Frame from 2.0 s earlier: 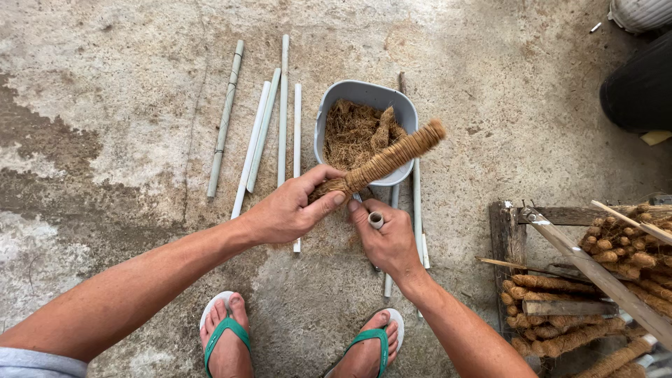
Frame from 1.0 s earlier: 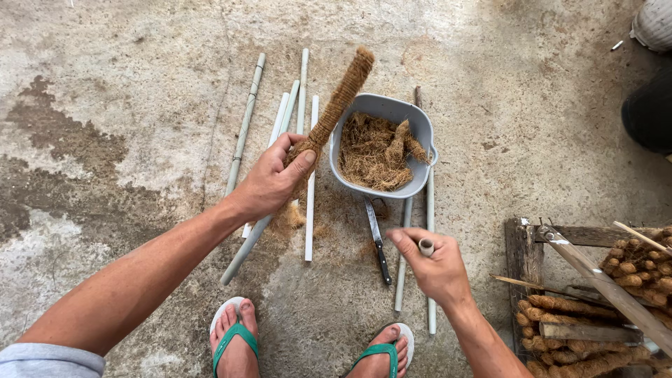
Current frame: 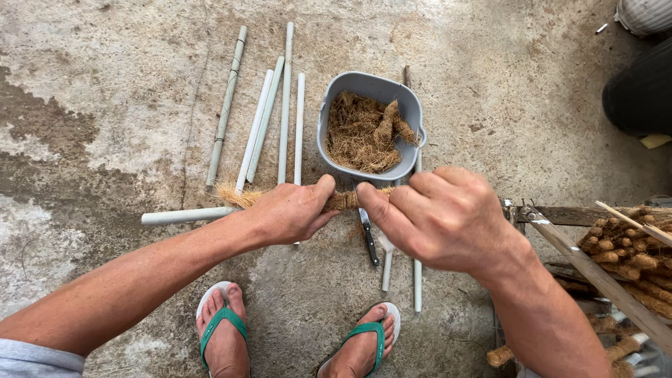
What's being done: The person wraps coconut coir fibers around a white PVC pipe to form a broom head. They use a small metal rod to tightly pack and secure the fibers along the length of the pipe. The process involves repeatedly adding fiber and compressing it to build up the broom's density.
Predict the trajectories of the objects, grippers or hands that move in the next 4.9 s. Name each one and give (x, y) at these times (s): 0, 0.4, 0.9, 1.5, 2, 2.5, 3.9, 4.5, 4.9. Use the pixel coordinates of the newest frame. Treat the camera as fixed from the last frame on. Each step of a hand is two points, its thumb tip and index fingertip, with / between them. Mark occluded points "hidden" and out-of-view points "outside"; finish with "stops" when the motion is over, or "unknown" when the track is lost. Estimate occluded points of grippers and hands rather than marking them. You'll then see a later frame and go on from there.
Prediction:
coir-wrapped PVC pipe: (320, 202) (318, 229) (341, 229) (321, 154) (319, 154) (311, 193) (338, 220) (355, 198) (343, 194)
short PVC tube spool: (391, 240) (418, 161) (403, 175) (399, 224) (376, 261) (372, 266) (400, 195) (403, 205) (403, 218)
left hand: (337, 215)/(320, 197) (350, 253)/(335, 232) (358, 250)/(347, 227) (326, 180)/(327, 165) (319, 177)/(320, 164) (317, 198)/(320, 184) (346, 236)/(341, 211) (347, 192)/(347, 189) (341, 181)/(351, 174)
right hand: (374, 196)/(366, 187) (387, 136)/(388, 139) (379, 174)/(377, 178) (371, 211)/(364, 211) (346, 240)/(345, 229) (365, 238)/(352, 226) (369, 200)/(367, 201) (378, 200)/(374, 210) (374, 202)/(366, 201)

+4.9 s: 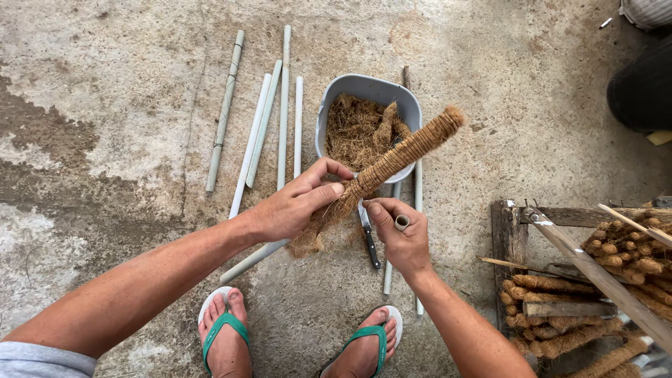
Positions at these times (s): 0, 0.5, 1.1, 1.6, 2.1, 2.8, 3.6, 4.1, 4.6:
coir-wrapped PVC pipe: (341, 200) (352, 189) (346, 185) (318, 178) (305, 186) (306, 190) (300, 183) (289, 172) (289, 176)
short PVC tube spool: (402, 223) (397, 238) (387, 223) (348, 207) (339, 211) (338, 222) (357, 192) (345, 193) (354, 188)
left hand: (339, 187)/(349, 179) (349, 204)/(350, 183) (348, 200)/(340, 181) (317, 189)/(307, 180) (314, 196)/(300, 180) (316, 207)/(321, 185) (314, 196)/(315, 180) (306, 182)/(315, 163) (309, 187)/(309, 199)
right hand: (373, 207)/(365, 205) (369, 212)/(368, 198) (346, 204)/(355, 191) (313, 193)/(322, 184) (307, 200)/(315, 186) (307, 208)/(313, 197) (335, 192)/(322, 184) (321, 189)/(336, 208) (331, 180)/(329, 204)

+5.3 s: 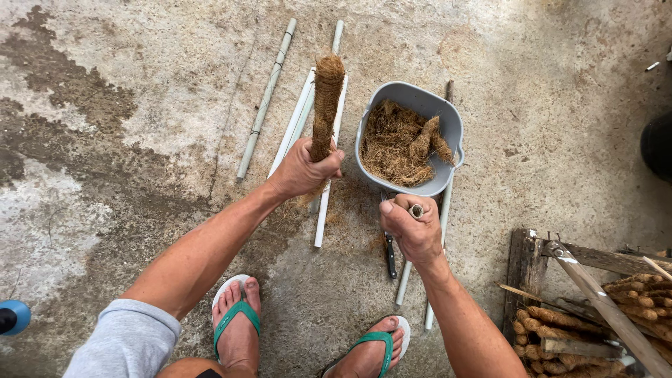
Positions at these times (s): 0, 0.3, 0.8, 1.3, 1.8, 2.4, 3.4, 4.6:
coir-wrapped PVC pipe: (320, 149) (325, 148) (338, 146) (381, 167) (384, 216) (372, 222) (379, 241) (365, 170)
short PVC tube spool: (416, 212) (414, 211) (397, 213) (398, 259) (412, 261) (422, 252) (452, 210) (402, 264)
left hand: (341, 154)/(332, 169) (351, 154)/(343, 169) (359, 151)/(354, 165) (392, 177)/(376, 186) (387, 227)/(386, 226) (391, 236)/(374, 235) (391, 256)/(381, 243) (366, 187)/(358, 197)
right hand: (387, 206)/(410, 227) (380, 207)/(387, 215) (374, 197)/(386, 230) (381, 240)/(403, 252) (423, 236)/(431, 241) (414, 238)/(426, 237) (419, 221)/(431, 222) (375, 255)/(392, 275)

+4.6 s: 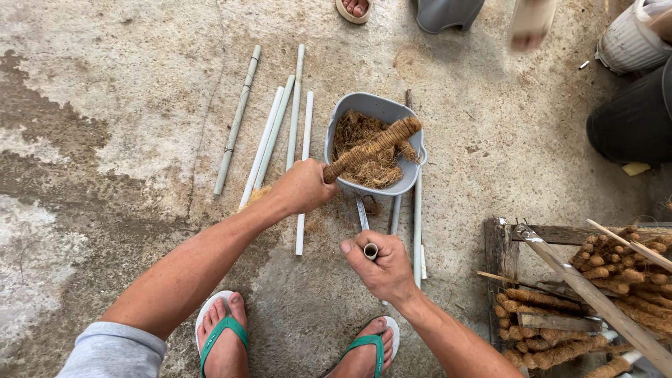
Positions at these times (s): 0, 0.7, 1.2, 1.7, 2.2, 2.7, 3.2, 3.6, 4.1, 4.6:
coir-wrapped PVC pipe: (331, 172) (308, 179) (296, 162) (292, 169) (301, 206) (318, 229) (328, 236) (323, 176) (302, 170) (301, 207)
short PVC tube spool: (371, 252) (349, 296) (381, 250) (353, 280) (380, 204) (409, 135) (404, 145) (382, 195) (339, 270) (364, 223)
left hand: (333, 188)/(327, 198) (319, 187)/(310, 194) (305, 169)/(300, 174) (294, 169)/(296, 174) (307, 205)/(312, 213) (336, 229)/(330, 230) (341, 234)/(335, 236) (333, 182)/(321, 189) (316, 170)/(305, 171) (327, 199)/(320, 209)
right hand: (344, 246)/(363, 264) (356, 291)/(361, 285) (357, 247)/(374, 251) (343, 275)/(356, 276) (373, 169)/(382, 193) (384, 135)/(406, 147) (379, 158)/(401, 164) (361, 199)/(375, 208) (322, 259)/(344, 264) (349, 200)/(361, 208)

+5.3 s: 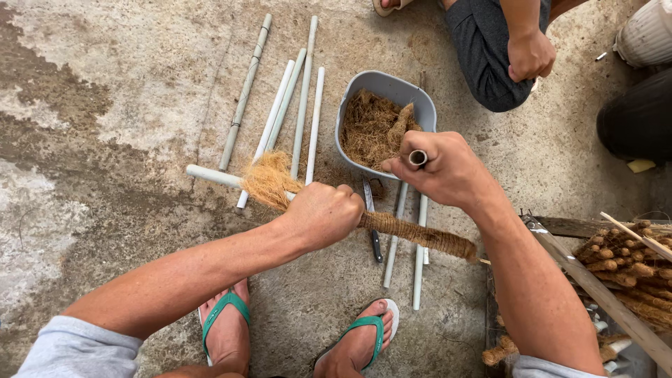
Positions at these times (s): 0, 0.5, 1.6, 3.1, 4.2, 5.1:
coir-wrapped PVC pipe: (331, 210) (357, 192) (318, 185) (359, 211) (345, 183) (337, 200)
short PVC tube spool: (418, 160) (410, 171) (350, 287) hidden (408, 239) (348, 271)
left hand: (347, 206)/(341, 211) (350, 210)/(343, 211) (336, 189)/(322, 188) (368, 241)/(342, 228) (356, 201)/(348, 193) (350, 211)/(338, 197)
right hand: (385, 168)/(418, 170) (383, 181)/(393, 184) (359, 274)/(367, 270) (391, 201)/(399, 203) (369, 228)/(396, 245) (363, 259)/(364, 254)

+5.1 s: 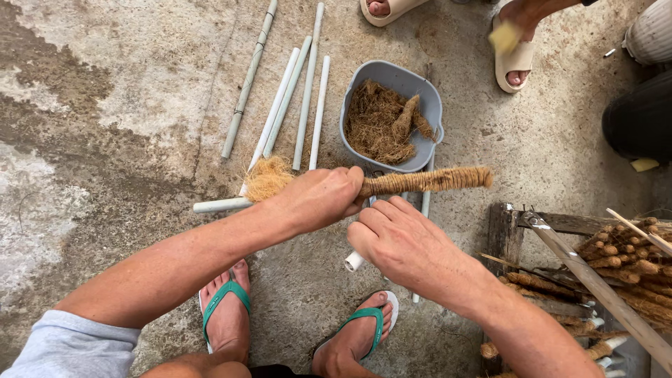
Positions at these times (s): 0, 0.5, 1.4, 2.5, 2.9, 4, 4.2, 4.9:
coir-wrapped PVC pipe: (344, 189) (336, 214) (352, 237) (342, 162) (330, 154) (347, 228) (356, 228) (336, 157)
short PVC tube spool: (357, 259) (390, 215) (416, 201) (403, 230) (374, 277) (424, 161) (429, 155) (404, 207)
left hand: (358, 200)/(345, 185) (354, 218)/(348, 211) (356, 254)/(353, 231) (349, 180)/(339, 179) (340, 171)/(325, 172) (357, 240)/(346, 223) (361, 239)/(352, 220) (346, 176)/(342, 179)
right hand: (372, 248)/(374, 243) (389, 222)/(394, 210) (383, 232)/(419, 216) (373, 225)/(389, 242) (354, 261)/(374, 269) (394, 170)/(420, 171) (394, 170)/(426, 173) (375, 205)/(389, 221)

